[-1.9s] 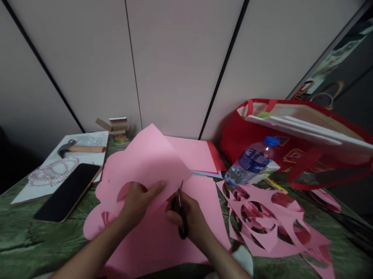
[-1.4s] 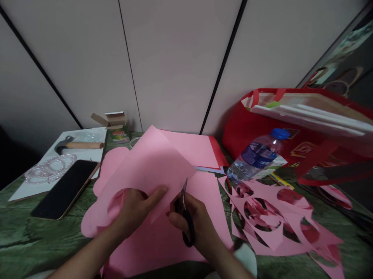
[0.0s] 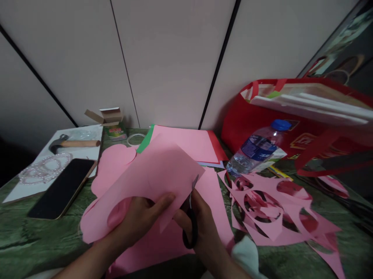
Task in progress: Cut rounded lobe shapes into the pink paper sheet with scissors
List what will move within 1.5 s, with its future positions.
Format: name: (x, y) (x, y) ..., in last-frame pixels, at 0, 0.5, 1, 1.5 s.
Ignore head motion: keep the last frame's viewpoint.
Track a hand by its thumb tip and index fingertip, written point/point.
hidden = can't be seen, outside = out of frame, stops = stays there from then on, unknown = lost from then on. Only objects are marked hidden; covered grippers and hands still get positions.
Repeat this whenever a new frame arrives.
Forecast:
left hand: (172, 195)/(168, 203) (172, 196)/(166, 209) (175, 194)/(174, 206) (175, 193)/(175, 214)

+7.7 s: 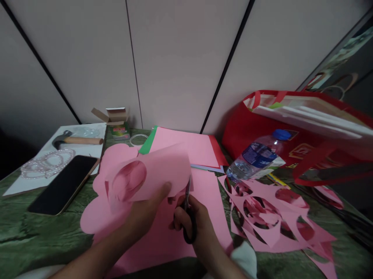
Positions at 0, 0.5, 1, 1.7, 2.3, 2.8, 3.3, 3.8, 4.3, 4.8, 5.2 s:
left hand: (167, 183)/(166, 202) (167, 196)/(169, 200) unknown
right hand: (174, 206)/(179, 208) (176, 208)/(181, 206) (176, 206)/(182, 202) (178, 204)/(184, 197) (179, 203)/(184, 196) (179, 203)/(185, 191) (180, 203)/(185, 194) (180, 203)/(185, 194) (180, 204)/(184, 191) (175, 207)/(181, 192) (174, 211)/(183, 189)

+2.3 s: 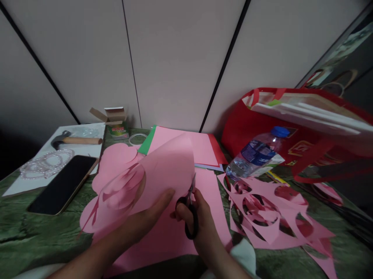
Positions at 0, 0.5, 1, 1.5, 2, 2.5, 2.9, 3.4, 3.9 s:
left hand: (167, 188)/(171, 197) (168, 190)/(171, 196) (169, 189)/(171, 204) (166, 188)/(168, 199) (164, 183)/(165, 186) (168, 185)/(169, 191) (171, 190)/(174, 196) (169, 191)/(171, 199) (168, 190)/(170, 200)
right hand: (177, 201)/(183, 194) (177, 201)/(183, 189) (178, 201)/(183, 192) (178, 201)/(183, 192) (178, 202)/(182, 189) (173, 205)/(179, 190) (172, 209)/(181, 187) (173, 206)/(181, 189) (173, 204)/(180, 190)

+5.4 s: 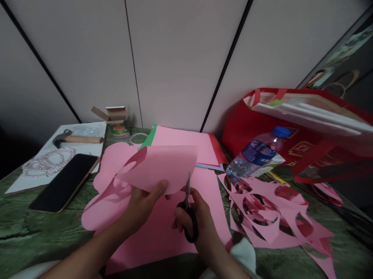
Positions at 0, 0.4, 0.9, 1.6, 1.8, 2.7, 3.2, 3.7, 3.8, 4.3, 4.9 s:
pink paper sheet with an oval cutout: (158, 169) (160, 171) (163, 172) (163, 172) (163, 172) (162, 170) (161, 172) (164, 174) stops
left hand: (166, 180)/(166, 188) (172, 189)/(172, 195) (174, 191)/(177, 195) (174, 192)/(176, 194) (174, 192)/(177, 196) (170, 187)/(168, 186) (174, 189)/(177, 197) (175, 193)/(179, 195) (175, 193)/(179, 195) (174, 194)/(179, 196) (175, 194)/(178, 200)

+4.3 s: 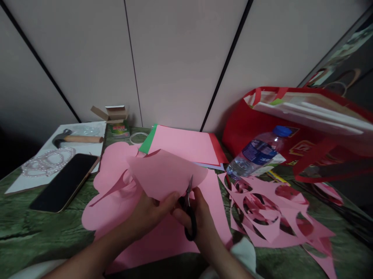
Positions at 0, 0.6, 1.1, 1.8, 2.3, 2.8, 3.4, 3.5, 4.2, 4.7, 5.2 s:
black-handled scissors: (187, 205) (188, 205) (187, 206) (187, 207) (182, 211) (186, 208) stops
left hand: (174, 193)/(179, 196) (175, 194)/(179, 200) (174, 192)/(173, 198) (169, 190)/(172, 192) (171, 188)/(172, 193) (175, 193)/(179, 200) (175, 192)/(177, 199) (175, 192)/(178, 201) (175, 191)/(176, 202) (172, 190)/(175, 191) (171, 182)/(173, 183)
right hand: (172, 212)/(185, 191) (171, 209)/(184, 192) (173, 208)/(183, 191) (172, 211)/(179, 192) (166, 217)/(178, 191) (169, 215)/(179, 193) (168, 214)/(180, 195) (168, 214)/(180, 196) (169, 212)/(178, 197) (168, 213)/(173, 215) (169, 214)/(176, 207)

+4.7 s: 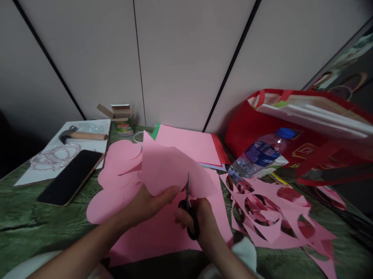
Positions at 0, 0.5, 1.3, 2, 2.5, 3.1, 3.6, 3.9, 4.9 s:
pink paper sheet with an oval cutout: (172, 169) (174, 168) (163, 164) (169, 169) (178, 171) stops
left hand: (176, 187)/(178, 188) (174, 178)/(176, 180) (169, 178)/(167, 182) (172, 183)/(167, 190) (176, 183)/(175, 192) (176, 184)/(174, 189) (176, 185)/(176, 194) (176, 185)/(176, 192) (177, 185)/(175, 189)
right hand: (171, 209)/(175, 211) (172, 210)/(178, 204) (171, 212)/(169, 210) (174, 209)/(171, 202) (177, 203)/(174, 204) (175, 206)/(175, 204) (177, 206)/(175, 201) (177, 205)/(176, 204) (177, 206)/(177, 206)

